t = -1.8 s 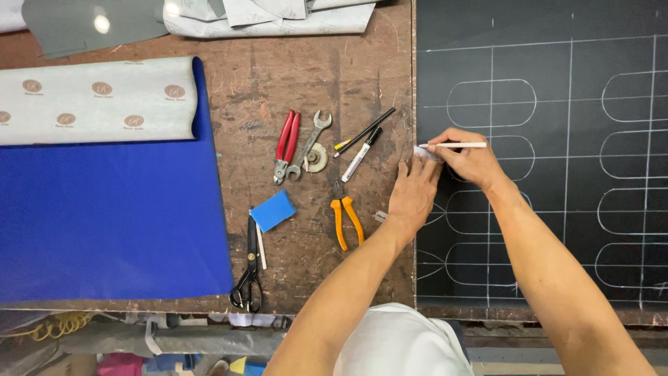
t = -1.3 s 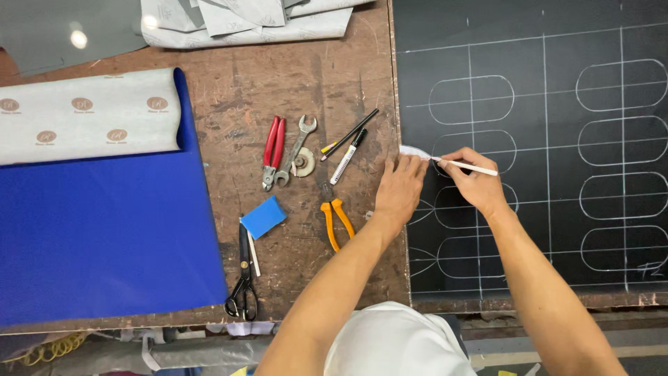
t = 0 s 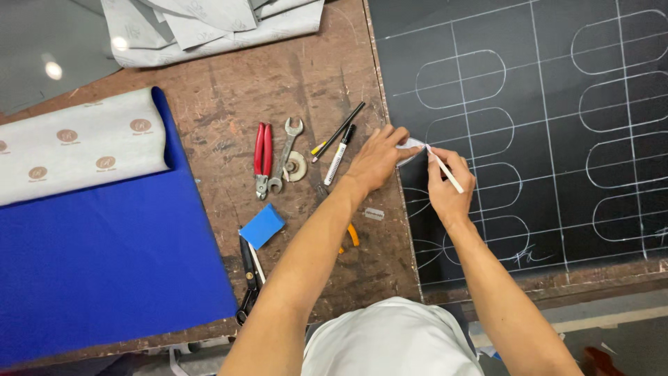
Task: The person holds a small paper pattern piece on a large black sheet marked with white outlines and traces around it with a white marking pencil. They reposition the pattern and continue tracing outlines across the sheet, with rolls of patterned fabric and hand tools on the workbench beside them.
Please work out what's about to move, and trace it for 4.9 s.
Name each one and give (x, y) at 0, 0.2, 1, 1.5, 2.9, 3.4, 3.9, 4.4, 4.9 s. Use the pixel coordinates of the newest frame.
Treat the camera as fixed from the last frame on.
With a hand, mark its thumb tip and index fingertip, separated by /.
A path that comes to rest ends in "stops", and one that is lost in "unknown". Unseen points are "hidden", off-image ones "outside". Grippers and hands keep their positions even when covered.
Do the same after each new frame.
small white paper pattern piece: (408, 146) (409, 146) (408, 139) (407, 90) (391, 101) (391, 101) (391, 101) (394, 97) (400, 93)
white marking pencil: (445, 169) (436, 176) (522, 233) (502, 237) hidden hidden hidden (494, 199) (496, 195)
left hand: (399, 159)/(421, 150) (396, 159)/(421, 150) (400, 152)/(418, 127) (400, 106)/(414, 72) unknown
right hand: (431, 156)/(433, 149) (424, 165)/(425, 156) (509, 217)/(510, 207) (495, 221)/(497, 212) unknown

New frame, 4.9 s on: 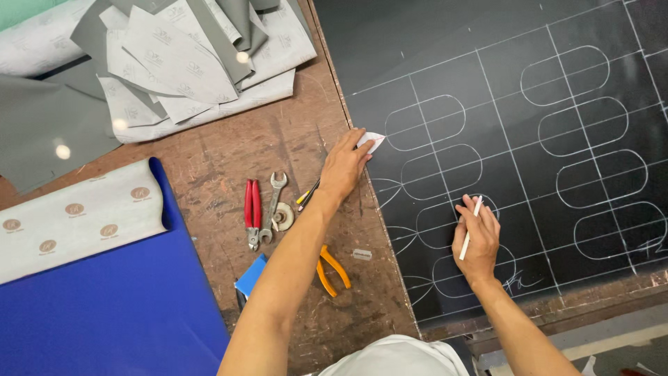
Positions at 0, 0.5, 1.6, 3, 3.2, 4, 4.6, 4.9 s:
white marking pencil: (471, 228) (471, 228) (470, 228) (474, 225) (463, 201) (382, 123) (388, 123) (408, 125)
left hand: (370, 158)/(373, 141) (370, 157)/(374, 136) (370, 155)/(372, 140) (355, 160)/(372, 142) (347, 162)/(371, 142) (380, 162)/(371, 141) stops
right hand: (462, 219)/(459, 207) (461, 218)/(458, 207) (461, 218)/(458, 208) (465, 212)/(462, 199) (453, 186)/(447, 175) (368, 128)/(364, 124) (375, 128)/(372, 124) (389, 131)/(388, 128)

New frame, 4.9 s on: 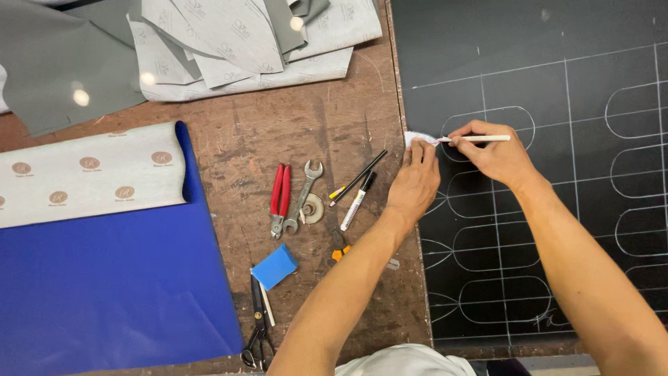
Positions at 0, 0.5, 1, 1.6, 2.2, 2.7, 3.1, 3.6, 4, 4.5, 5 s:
white marking pencil: (476, 138) (450, 129) (465, 139) (476, 155) (433, 197) (464, 168) (438, 188) (465, 156) (474, 155) (462, 168) (520, 257)
left hand: (429, 171)/(424, 150) (428, 171)/(426, 148) (426, 171)/(426, 151) (418, 166)/(423, 151) (421, 163)/(424, 147) (417, 162)/(426, 147) (412, 166)/(425, 148) (420, 160)/(426, 146) (425, 154)/(424, 145) (423, 156)/(423, 146) (416, 163)/(427, 145)
right hand: (453, 140)/(450, 136) (431, 131)/(426, 126) (446, 141)/(441, 133) (460, 151)/(455, 143) (424, 177)/(424, 171) (454, 158)/(453, 148) (429, 174)/(430, 165) (450, 151)/(449, 138) (456, 152)/(452, 142) (449, 162)/(446, 150) (504, 249)/(499, 234)

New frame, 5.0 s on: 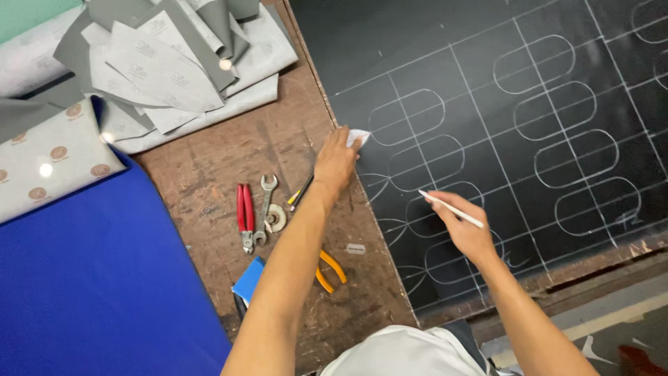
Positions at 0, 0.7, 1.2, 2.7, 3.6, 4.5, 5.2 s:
small white paper pattern piece: (357, 138) (447, 200) (557, 223) (566, 231) (561, 231) (557, 230) (556, 229)
white marking pencil: (451, 208) (603, 286) (634, 247) (594, 258) (591, 259) (616, 252) (597, 266)
left hand: (355, 155)/(360, 138) (434, 220)/(449, 198) (541, 247)/(560, 218) (527, 249)/(554, 235) (530, 255)/(560, 244) (533, 250)/(560, 233) (536, 250)/(556, 232)
right hand: (436, 204)/(430, 194) (585, 274)/(580, 259) (623, 242)/(615, 224) (580, 260)/(585, 237) (576, 261)/(581, 238) (605, 246)/(600, 232) (586, 259)/(583, 245)

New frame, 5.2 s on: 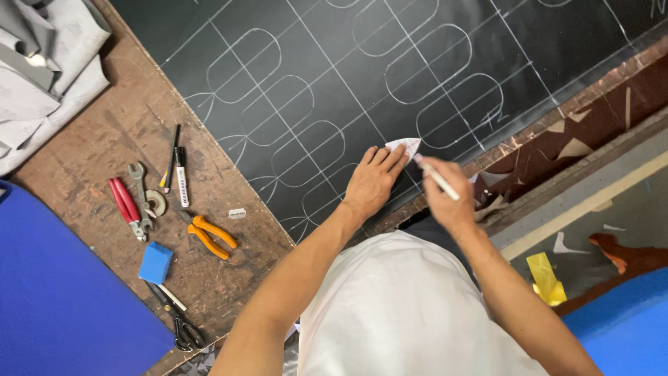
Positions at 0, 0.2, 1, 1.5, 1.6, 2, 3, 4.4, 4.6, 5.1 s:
white marking pencil: (436, 178) (441, 164) (421, 193) (453, 127) (440, 127) (416, 128) (449, 130) (448, 130) (449, 130) (435, 171)
left hand: (390, 174)/(405, 152) (389, 174)/(405, 152) (394, 173)/(405, 152) (406, 180)/(402, 162) (409, 180)/(403, 165) (405, 184)/(400, 168) stops
right hand: (426, 174)/(422, 159) (433, 160)/(433, 143) (413, 189)/(410, 174) (434, 131)/(429, 124) (423, 130)/(417, 126) (400, 136)/(395, 132) (431, 136)/(427, 132) (430, 138)/(428, 133) (431, 139)/(430, 133) (421, 161)/(421, 154)

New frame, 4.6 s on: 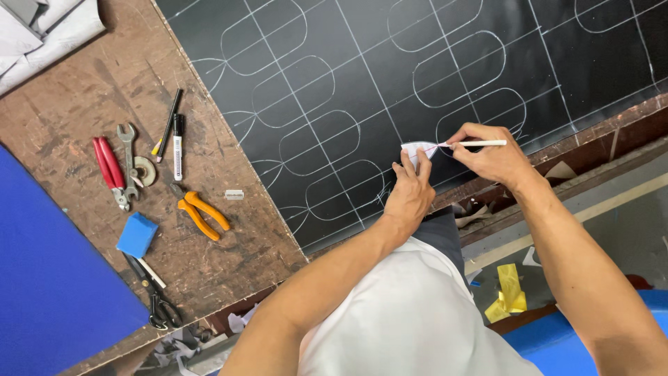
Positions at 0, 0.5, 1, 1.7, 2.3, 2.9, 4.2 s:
small white paper pattern piece: (420, 151) (420, 151) (400, 111) (397, 101) stops
white marking pencil: (473, 143) (454, 183) (482, 172) (483, 179) (475, 168) (427, 131) (423, 134)
left hand: (415, 190)/(411, 172) (416, 190)/(413, 170) (403, 152)/(400, 120) (400, 138)/(398, 106) (392, 135)/(402, 106) (380, 132)/(397, 102) (380, 137)/(392, 108)
right hand: (453, 149)/(452, 143) (441, 171)/(442, 163) (467, 160)/(467, 151) (468, 169)/(468, 158) (462, 156)/(460, 139) (413, 123)/(412, 98) (410, 126)/(409, 101)

